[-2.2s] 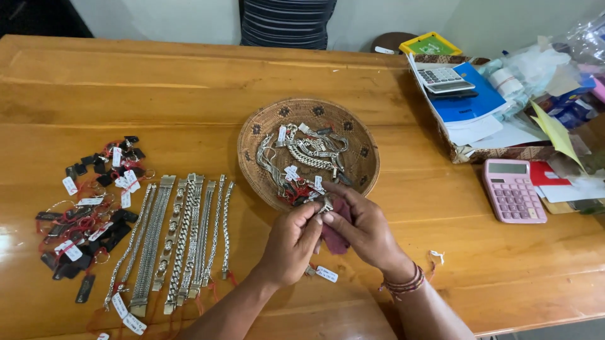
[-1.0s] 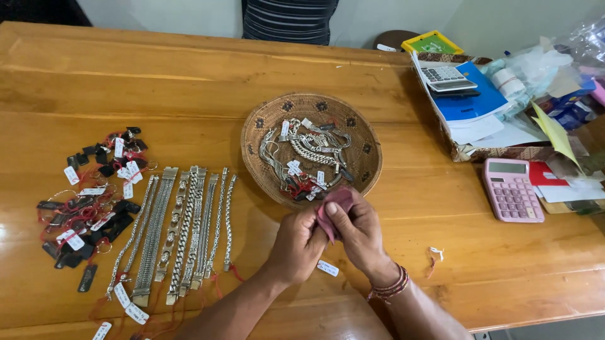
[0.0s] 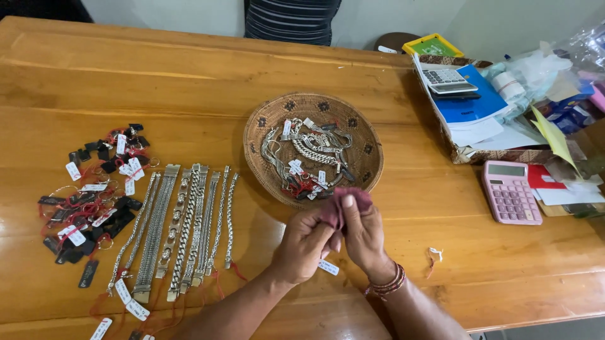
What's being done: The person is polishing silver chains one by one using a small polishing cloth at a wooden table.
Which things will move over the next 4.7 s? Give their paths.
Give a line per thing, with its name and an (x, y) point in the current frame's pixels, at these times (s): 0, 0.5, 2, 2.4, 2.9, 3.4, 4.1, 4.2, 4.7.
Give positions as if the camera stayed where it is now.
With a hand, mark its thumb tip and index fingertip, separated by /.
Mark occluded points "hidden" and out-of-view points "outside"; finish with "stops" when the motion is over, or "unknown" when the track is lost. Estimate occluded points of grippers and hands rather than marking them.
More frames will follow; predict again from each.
maroon polishing cloth: (341, 206) (340, 206) (326, 219) (325, 224) (325, 220) (327, 217) (332, 225) (331, 226) (321, 210)
left hand: (337, 219)/(337, 230) (340, 221)/(336, 243) (325, 201)/(336, 194) (324, 201)/(333, 192) (325, 198)/(339, 192) (317, 196)/(329, 190) (316, 192)/(323, 189) (311, 187)/(318, 185) (307, 179)/(315, 180)
right hand: (345, 199)/(330, 210) (338, 196)/(327, 211) (321, 209)/(316, 218) (327, 204)/(323, 219) (321, 207)/(315, 219) (317, 212)/(313, 219) (325, 207)/(322, 219) (332, 205)/(321, 221) (322, 201)/(314, 205)

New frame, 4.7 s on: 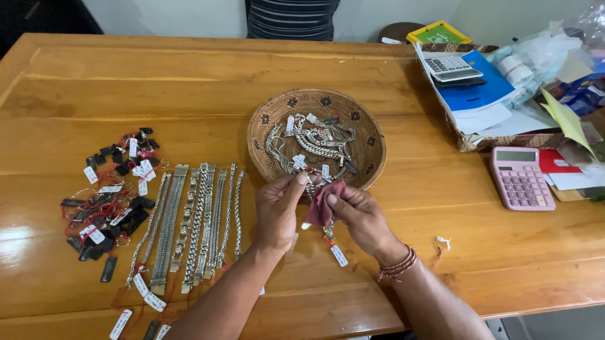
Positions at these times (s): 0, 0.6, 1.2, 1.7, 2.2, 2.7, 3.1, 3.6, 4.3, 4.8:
maroon polishing cloth: (323, 204) (325, 203) (329, 205) (331, 209) (334, 212) (324, 206) (330, 227) (344, 200) (333, 195) (324, 205)
silver curb chain bracelet with tag: (312, 191) (315, 188) (329, 185) (329, 191) (330, 194) (314, 201) (311, 203) (337, 182) (325, 181) (317, 186)
left hand: (309, 174)/(316, 175) (310, 178)/(318, 176) (321, 189)/(328, 192) (320, 190)/(336, 189) (321, 191)/(332, 195) (309, 184)/(317, 180) (307, 183)/(314, 178) (339, 174)/(342, 174) (320, 176)/(326, 186) (306, 169)/(316, 180)
right hand: (324, 195)/(316, 200) (322, 206)/(321, 204) (320, 198)/(321, 211) (330, 198)/(328, 218) (331, 199)/(327, 222) (332, 201)/(316, 199) (332, 233)/(329, 214) (329, 201)/(325, 187) (326, 197)/(322, 205) (323, 198)/(316, 207)

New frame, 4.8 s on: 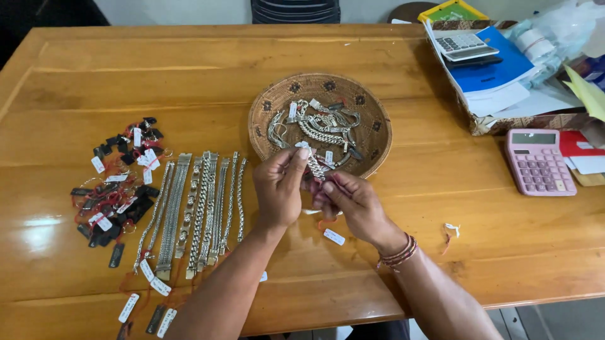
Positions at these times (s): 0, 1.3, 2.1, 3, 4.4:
maroon polishing cloth: (323, 188) (322, 184) (315, 194) (313, 208) (328, 197)
silver curb chain bracelet with tag: (316, 168) (313, 164) (300, 160) (302, 172) (325, 176)
left hand: (304, 150)/(315, 162) (299, 146)/(308, 153) (282, 137)/(292, 138) (285, 135)/(298, 138) (328, 168)/(313, 194)
right hand: (322, 181)/(316, 189) (321, 183)/(312, 192) (308, 197)/(302, 198) (310, 204)/(301, 194) (328, 207)/(318, 164)

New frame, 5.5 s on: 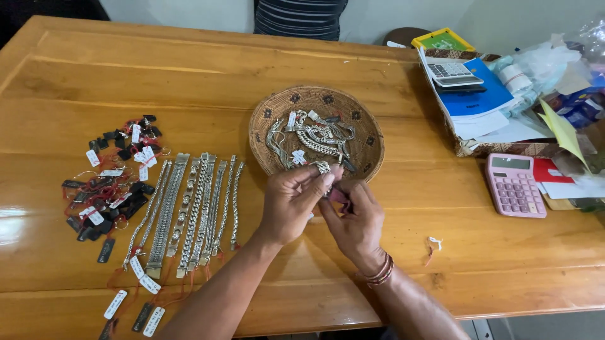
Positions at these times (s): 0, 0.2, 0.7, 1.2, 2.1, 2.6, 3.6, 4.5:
maroon polishing cloth: (342, 201) (338, 199) (337, 207) (340, 204) (324, 203) (340, 193) (331, 197) (329, 184)
silver curb chain bracelet with tag: (324, 174) (323, 188) (328, 192) (316, 178) (299, 152) (328, 172) (323, 173) (312, 181)
left hand: (331, 175)/(335, 185) (327, 171)/(329, 184) (334, 173)/(334, 186) (316, 161)/(323, 166) (303, 163)/(309, 159) (337, 174)/(345, 180) (328, 173)/(337, 168) (310, 162)/(317, 153)
right hand: (319, 196)/(335, 197) (325, 204)/(326, 206) (329, 201)/(328, 215) (322, 197)/(327, 189) (322, 201)/(320, 193) (332, 191)/(335, 189) (336, 188)/(324, 198) (331, 191)/(326, 190)

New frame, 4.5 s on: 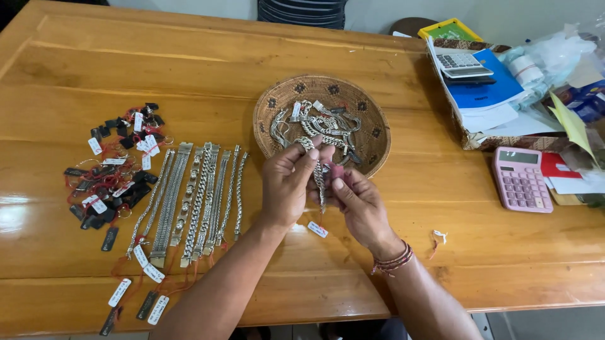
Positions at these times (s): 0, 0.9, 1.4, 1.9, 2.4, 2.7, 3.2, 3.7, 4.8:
maroon polishing cloth: (334, 175) (328, 185) (332, 189) (329, 183) (340, 182) (328, 193) (327, 193) (325, 202) (330, 189)
silver curb chain bracelet with tag: (318, 172) (311, 149) (314, 151) (311, 148) (330, 157) (325, 166) (321, 171) (318, 173) (316, 153)
left hand: (316, 152)/(323, 143) (318, 158)/(324, 156) (333, 169)/(329, 152) (323, 163)/(324, 145) (340, 163)/(347, 170) (334, 159)/(341, 170) (324, 154)/(335, 160) (319, 152)/(330, 148) (323, 162)/(323, 148)
right hand: (336, 182)/(331, 181) (325, 181)/(325, 179) (329, 183)/(335, 180) (329, 189)/(334, 181) (330, 186)/(331, 182) (330, 190)/(326, 185) (325, 191)/(316, 193) (322, 197)/(313, 198) (333, 181)/(332, 176)

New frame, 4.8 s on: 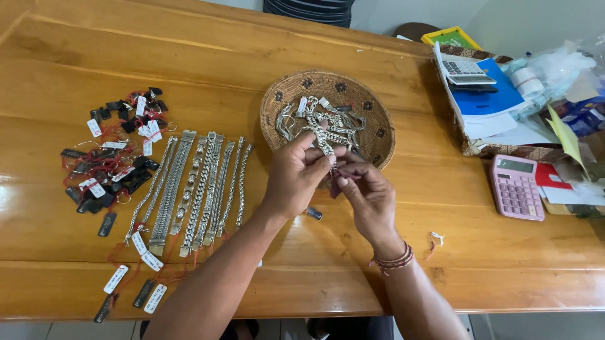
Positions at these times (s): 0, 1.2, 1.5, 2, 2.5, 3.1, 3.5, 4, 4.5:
silver curb chain bracelet with tag: (325, 147) (324, 149) (321, 158) (322, 160) (318, 160) (317, 151) (321, 143) (325, 147) (327, 148)
left hand: (332, 156)/(333, 143) (329, 156)/(332, 136) (321, 144)/(323, 122) (322, 145)/(328, 134) (318, 140)/(323, 129) (316, 142)/(319, 124) (325, 151)/(328, 135) (329, 154)/(333, 138) (336, 156)/(340, 142)
right hand: (340, 176)/(339, 172) (337, 171)/(324, 184) (324, 182)/(316, 185) (324, 187)/(317, 185) (334, 197)/(326, 174) (326, 183)/(328, 177) (333, 177)/(331, 182) (328, 180)/(328, 188) (333, 171)/(331, 198)

